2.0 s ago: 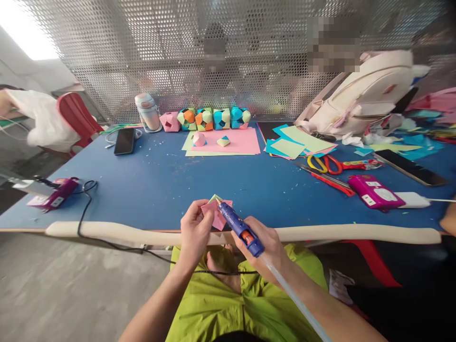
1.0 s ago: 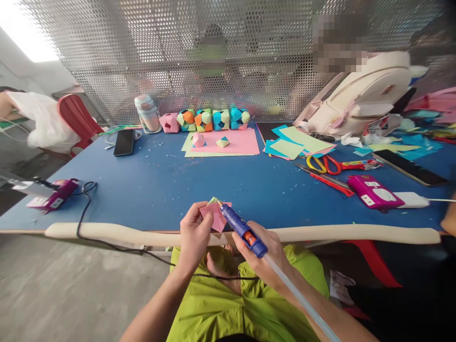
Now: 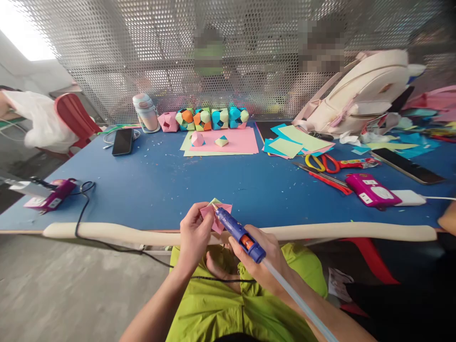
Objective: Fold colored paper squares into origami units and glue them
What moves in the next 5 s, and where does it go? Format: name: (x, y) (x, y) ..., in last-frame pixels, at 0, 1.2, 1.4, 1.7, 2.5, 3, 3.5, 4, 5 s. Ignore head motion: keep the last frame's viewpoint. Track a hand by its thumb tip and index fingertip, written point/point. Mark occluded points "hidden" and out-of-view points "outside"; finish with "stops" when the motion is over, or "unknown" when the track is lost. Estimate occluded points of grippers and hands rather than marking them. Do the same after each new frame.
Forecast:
blue hot glue gun: (240, 235) (240, 232) (242, 235) (243, 236) (241, 235) (239, 235) (241, 237) (247, 196) (206, 177)
pink and green folded paper unit: (217, 216) (215, 216) (215, 216) (215, 216) (212, 216) (213, 216) (212, 217) (191, 217) (206, 229)
left hand: (213, 211)/(214, 209) (213, 211)/(213, 210) (212, 211)/(213, 209) (211, 211)/(213, 209) (208, 212)/(210, 210) (209, 213)/(211, 211) (208, 214)/(211, 211) (184, 213)/(186, 209) (200, 222)/(202, 219)
right hand: (235, 242)/(243, 248) (237, 241)/(243, 248) (236, 241)/(243, 248) (236, 242)/(242, 248) (235, 243)/(242, 249) (235, 244)/(240, 250) (235, 243)/(242, 249) (232, 205)/(233, 214) (226, 202)/(224, 201)

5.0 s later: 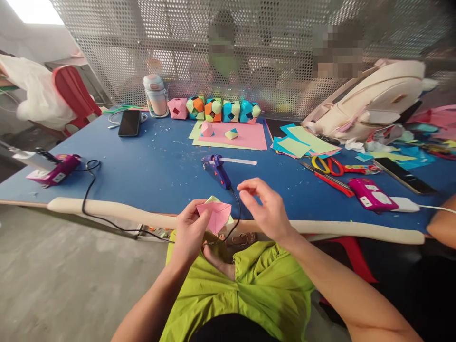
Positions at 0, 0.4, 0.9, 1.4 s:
pink and green folded paper unit: (217, 215) (230, 220) (239, 222) (245, 227)
left hand: (211, 208)/(212, 205) (228, 211)/(228, 211) (235, 208)/(234, 213) (239, 212)/(240, 216)
right hand: (240, 190)/(237, 189) (233, 208)/(232, 209) (243, 210)/(241, 212) (257, 215)/(246, 218)

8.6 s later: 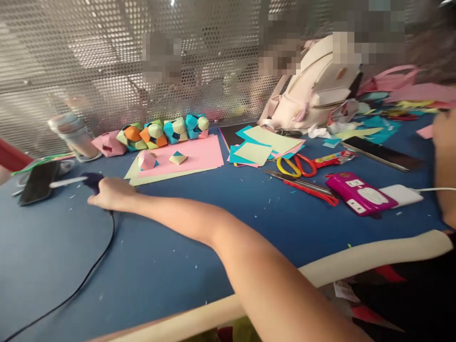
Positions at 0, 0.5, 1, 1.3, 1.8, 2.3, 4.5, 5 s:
blue hot glue gun: hidden (98, 184) (100, 183) (101, 183) (103, 182) (103, 182) (95, 175) (155, 184)
pink and green folded paper unit: hidden hidden (223, 211) (232, 190) (240, 192) (220, 198) hidden hidden

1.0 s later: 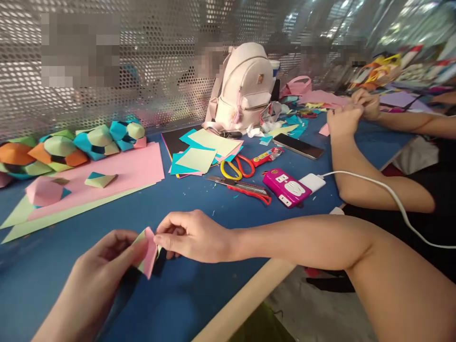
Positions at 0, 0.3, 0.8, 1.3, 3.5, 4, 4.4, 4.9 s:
blue hot glue gun: outside outside outside outside outside (9, 250) (123, 227) (118, 247)
pink and green folded paper unit: (147, 252) (164, 217) (172, 217) (140, 237) hidden hidden hidden (73, 250)
left hand: (151, 232)/(144, 242) (164, 213)/(155, 221) (169, 207)/(171, 208) (128, 220)/(140, 229) unknown
right hand: (149, 244)/(160, 243) (166, 218)/(172, 212) (175, 206)/(176, 211) (174, 196)/(173, 208) outside outside (69, 282)/(87, 260) (82, 291)/(99, 271)

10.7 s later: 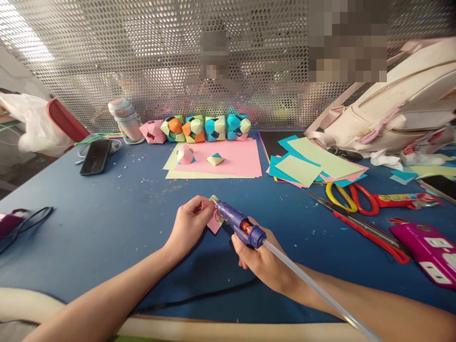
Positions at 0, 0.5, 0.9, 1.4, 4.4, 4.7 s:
blue hot glue gun: (240, 224) (240, 225) (242, 224) (243, 224) (138, 167) (138, 167)
pink and green folded paper unit: (214, 215) (213, 214) (213, 213) (214, 213) hidden (274, 230)

